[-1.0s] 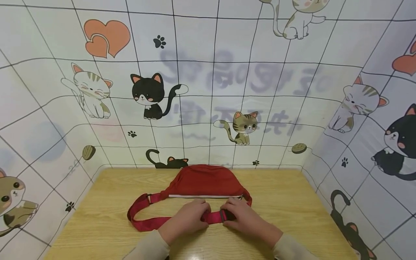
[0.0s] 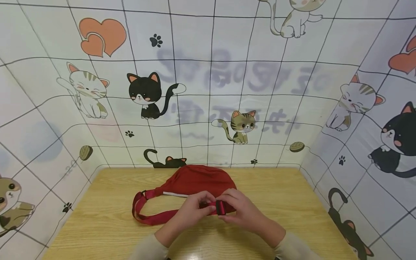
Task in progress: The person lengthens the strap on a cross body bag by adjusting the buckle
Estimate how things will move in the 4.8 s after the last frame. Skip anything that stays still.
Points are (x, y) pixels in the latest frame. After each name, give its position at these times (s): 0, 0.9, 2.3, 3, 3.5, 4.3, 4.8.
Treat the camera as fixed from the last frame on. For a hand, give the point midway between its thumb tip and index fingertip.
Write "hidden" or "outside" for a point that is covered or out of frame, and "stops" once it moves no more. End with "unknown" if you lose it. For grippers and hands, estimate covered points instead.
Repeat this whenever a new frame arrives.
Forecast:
left hand: (218, 206) (213, 209) (217, 212) (212, 212) stops

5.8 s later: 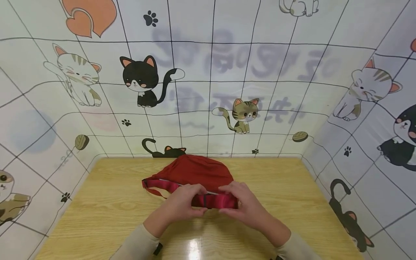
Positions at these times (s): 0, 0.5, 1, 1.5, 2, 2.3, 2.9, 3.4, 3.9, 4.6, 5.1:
red cross body bag with strap: (196, 174) (196, 173) (199, 174) (204, 173) (205, 174) (207, 173) (211, 174) (216, 174) stops
left hand: (208, 203) (207, 201) (204, 200) (203, 199) (201, 198) (203, 199) (193, 196) (198, 198) (199, 198) (203, 201) (205, 202)
right hand: (222, 201) (229, 202) (232, 204) (229, 203) (232, 203) (224, 204) (241, 196) (216, 201) (216, 203) (221, 202) (209, 203)

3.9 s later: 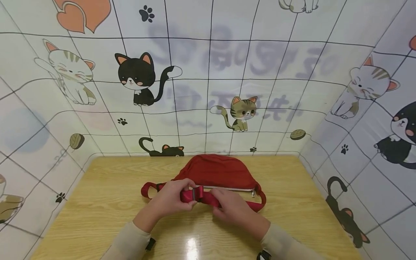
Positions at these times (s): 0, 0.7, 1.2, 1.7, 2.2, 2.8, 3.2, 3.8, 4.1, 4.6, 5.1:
left hand: (197, 197) (201, 201) (204, 201) (197, 199) (199, 200) (205, 200) (202, 198) stops

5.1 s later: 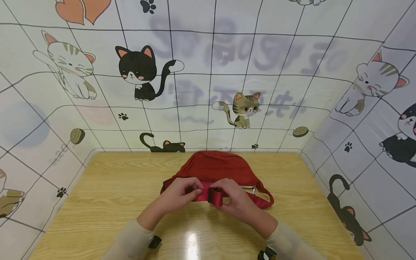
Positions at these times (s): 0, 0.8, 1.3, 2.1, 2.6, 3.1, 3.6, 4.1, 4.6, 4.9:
right hand: (214, 197) (214, 197) (215, 197) (218, 198) (213, 198) (220, 197) (225, 192) (235, 198) (237, 201) (246, 198)

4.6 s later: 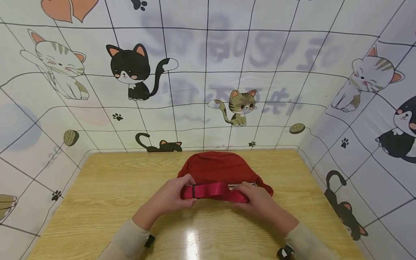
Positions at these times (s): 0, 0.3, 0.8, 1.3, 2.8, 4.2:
right hand: (235, 199) (244, 197) (240, 200) (220, 199) (230, 202) (213, 195)

